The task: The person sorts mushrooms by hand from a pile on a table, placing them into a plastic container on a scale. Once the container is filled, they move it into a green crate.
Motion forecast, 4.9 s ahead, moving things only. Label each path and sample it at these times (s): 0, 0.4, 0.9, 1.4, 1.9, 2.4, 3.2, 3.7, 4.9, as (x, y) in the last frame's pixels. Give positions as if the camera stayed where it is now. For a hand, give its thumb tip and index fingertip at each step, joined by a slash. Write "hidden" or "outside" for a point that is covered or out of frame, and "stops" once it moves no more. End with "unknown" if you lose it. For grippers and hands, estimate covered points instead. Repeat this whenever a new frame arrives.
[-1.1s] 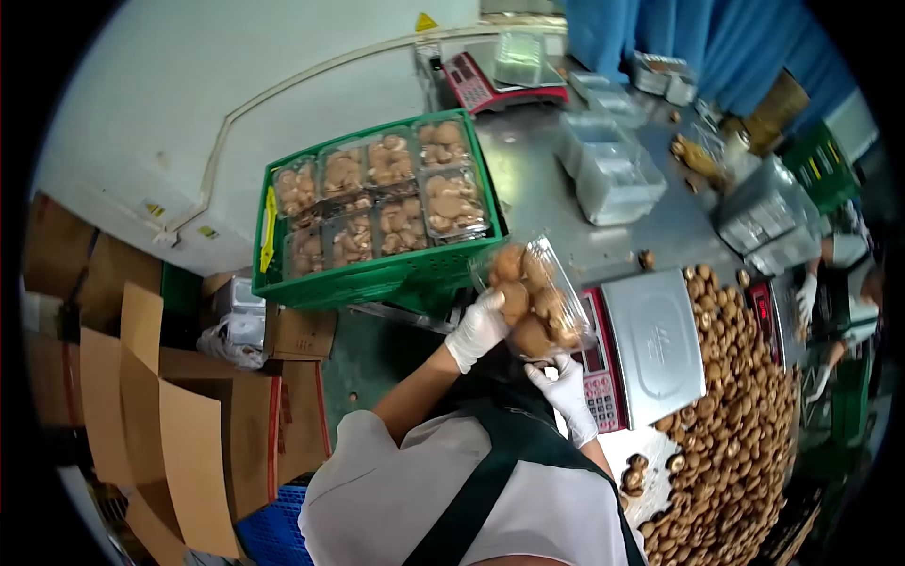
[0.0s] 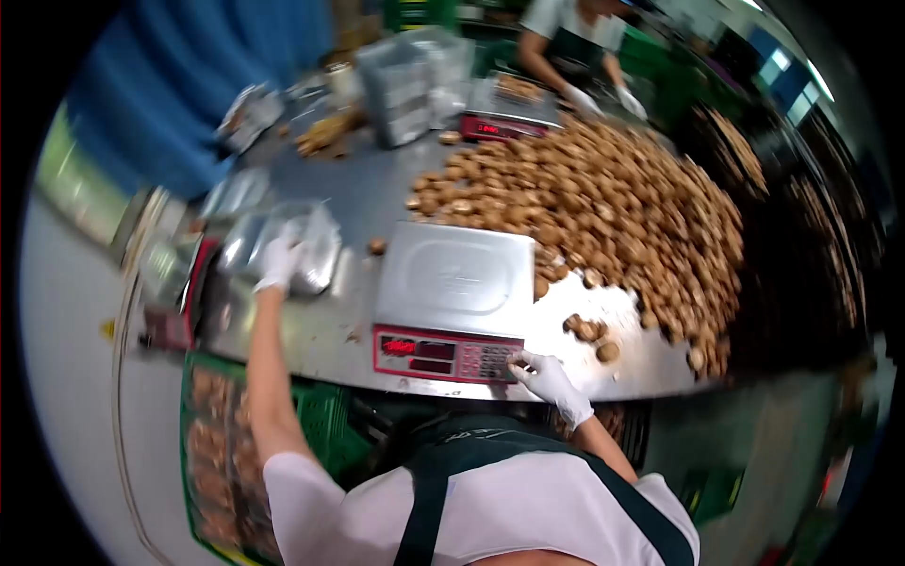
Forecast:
clear plastic clamshell container: (290, 243) (255, 202) (431, 276) stops
double handful of brown mushrooms: hidden hidden hidden hidden (575, 275) (559, 323) (553, 335) (557, 339) (561, 318)
small cluster of brown mushrooms: (591, 335) (591, 335) (592, 328) (628, 276) hidden hidden hidden hidden hidden
left hand: (304, 244)/(298, 242) (227, 202)/(219, 206) (419, 326)/(423, 308) (576, 310)/(575, 282) (611, 295)/(613, 251) (603, 342)/(609, 318) (590, 358)/(599, 322) (587, 352)/(574, 298) (604, 326)/(592, 277)
right hand: (510, 368)/(508, 362) (561, 378)/(556, 373) (580, 354)/(611, 332) (627, 272)/(635, 260) (618, 274)/(632, 251) (619, 325)/(628, 303) (606, 344)/(619, 314) (615, 361)/(640, 323) (606, 322)/(610, 284)

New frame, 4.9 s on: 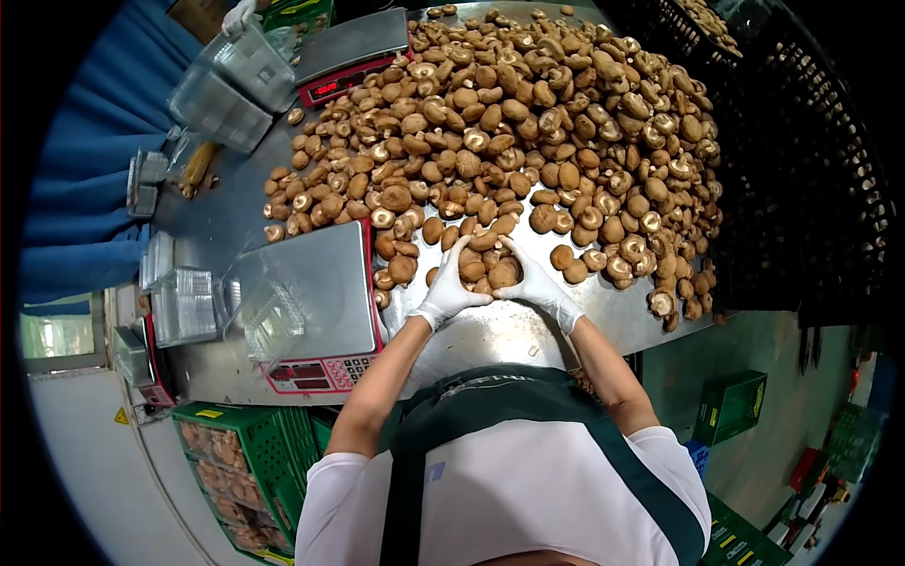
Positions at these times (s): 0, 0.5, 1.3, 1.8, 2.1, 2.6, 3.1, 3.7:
clear plastic clamshell container: (267, 308) (267, 308) (263, 333) (280, 317) (264, 326) (261, 323) (295, 291) (297, 298)
double handful of brown mushrooms: (488, 265) (462, 257) (316, 306) stops
small brown mushroom: hidden hidden (395, 294) (395, 294) (395, 294) (333, 335) (587, 369) hidden
left hand: (492, 300)/(467, 235) (448, 316)/(410, 247) (222, 356)/(217, 347) (261, 351)/(253, 346) (254, 374)/(248, 361) (263, 355)/(240, 336) (301, 327)/(276, 291) (277, 335)/(260, 316)
right hand: (493, 297)/(498, 237) (452, 315)/(456, 241) (277, 329)/(270, 304) (435, 287)/(445, 272) (399, 293)/(403, 274) (338, 347)/(332, 315) (573, 380)/(589, 364) (567, 267)/(559, 244)

